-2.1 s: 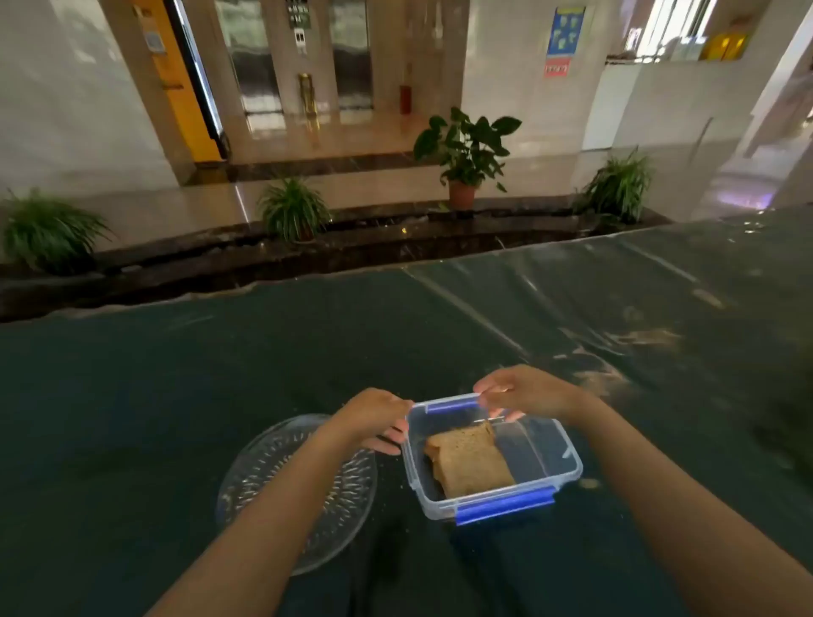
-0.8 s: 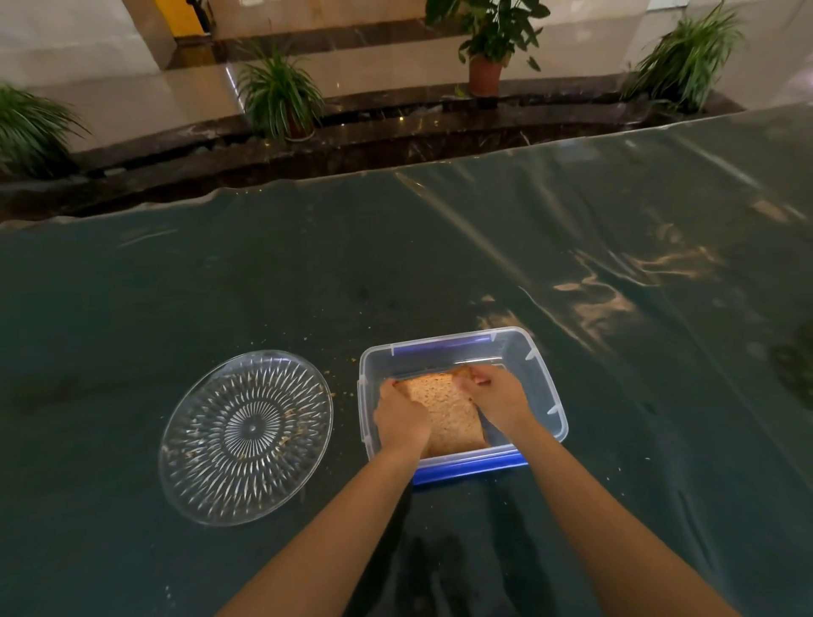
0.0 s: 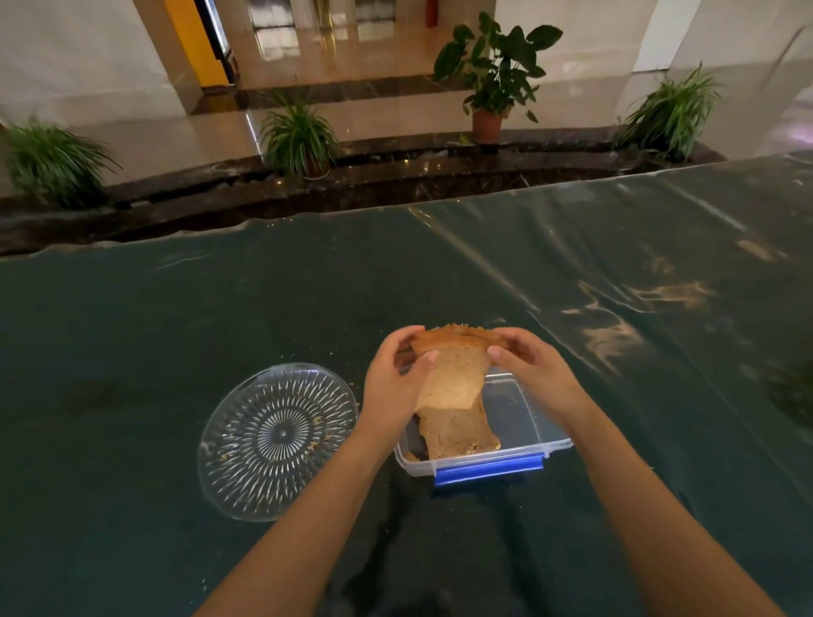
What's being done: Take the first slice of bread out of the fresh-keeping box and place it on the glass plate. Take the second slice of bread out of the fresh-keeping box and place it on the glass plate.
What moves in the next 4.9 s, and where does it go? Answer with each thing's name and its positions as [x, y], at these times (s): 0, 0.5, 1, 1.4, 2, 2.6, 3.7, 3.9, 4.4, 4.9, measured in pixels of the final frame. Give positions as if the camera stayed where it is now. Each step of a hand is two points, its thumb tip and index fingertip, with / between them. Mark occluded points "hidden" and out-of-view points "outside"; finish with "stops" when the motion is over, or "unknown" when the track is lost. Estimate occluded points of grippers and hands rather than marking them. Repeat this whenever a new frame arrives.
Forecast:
slice of brown bread: [452, 366] [298, 342] [265, 405] [280, 408] stops
slice of brown bread: [457, 430] [457, 430] [457, 430] [457, 430] [457, 430] [457, 430] [459, 425] [458, 425] [465, 392] [342, 365]
left hand: [435, 349]/[426, 325] [278, 316]/[267, 292] [241, 378]/[237, 374] [260, 382]/[253, 377] [263, 387]/[251, 374] [325, 335]/[328, 330] [438, 397]/[441, 403] unknown
right hand: [487, 349]/[483, 336] [347, 306]/[341, 294] [290, 365]/[297, 362] [301, 366]/[309, 371] [301, 367]/[317, 356] [351, 358]/[354, 336] [467, 395]/[473, 389] [474, 396]/[478, 396] [483, 357]/[486, 351] [357, 330]/[369, 322]

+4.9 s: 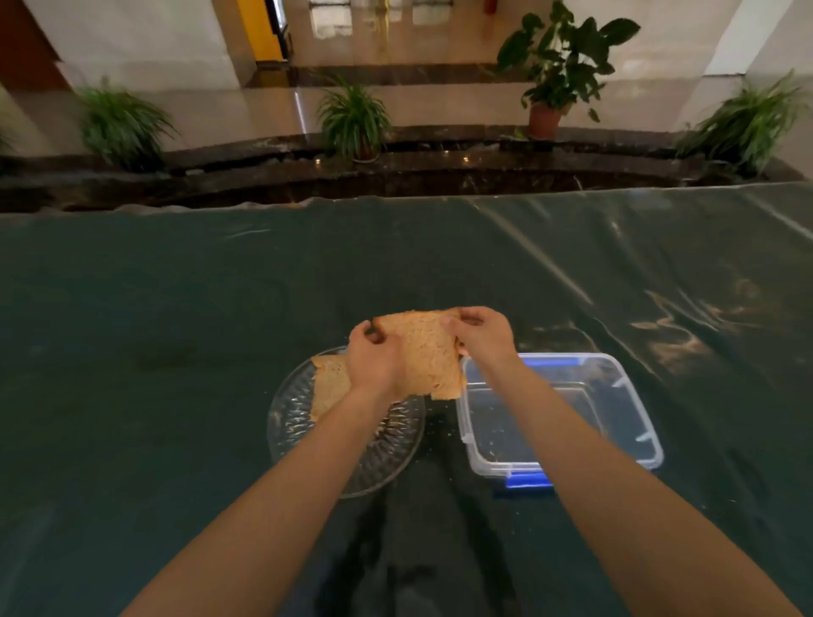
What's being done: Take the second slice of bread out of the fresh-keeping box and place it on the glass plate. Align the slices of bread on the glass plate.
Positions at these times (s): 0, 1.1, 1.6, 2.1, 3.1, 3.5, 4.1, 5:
slice of brown bread: [422, 354] [351, 388] [353, 386] [350, 379] [351, 389] [349, 392] [347, 402] [348, 416]
left hand: [394, 331]/[374, 322] [325, 368]/[302, 354] [336, 384]/[332, 374] [331, 378]/[318, 360] [331, 389]/[313, 376] [327, 393]/[313, 372] [322, 405]/[305, 383] [324, 422]/[312, 399]
right hand: [442, 321]/[452, 314] [368, 354]/[386, 345] [352, 376]/[376, 376] [351, 371]/[375, 365] [355, 382]/[386, 368] [360, 384]/[377, 374] [366, 394]/[387, 380] [369, 418]/[383, 399]

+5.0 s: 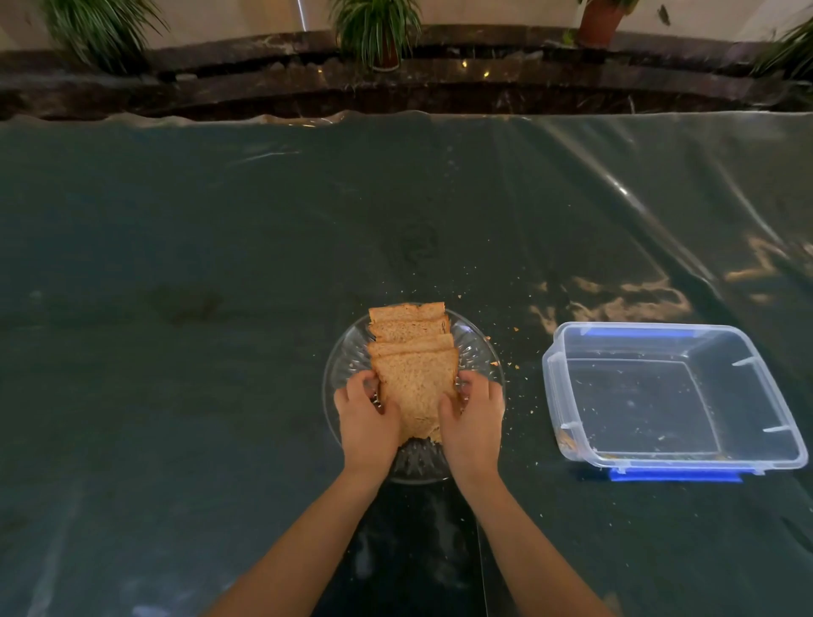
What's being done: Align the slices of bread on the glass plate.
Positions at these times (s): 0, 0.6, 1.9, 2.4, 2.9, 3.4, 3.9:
slice of brown bread: [415, 388] [415, 395] [415, 405] [416, 411] stops
left hand: [391, 398]/[374, 369] [395, 399]/[369, 371] [392, 426]/[372, 391] [391, 432]/[371, 394] [395, 393]/[381, 364] stops
right hand: [444, 394]/[458, 371] [437, 399]/[452, 380] [441, 420]/[452, 402] [444, 422]/[457, 400] [427, 381]/[446, 368] [431, 383]/[443, 381] [433, 383]/[447, 378]

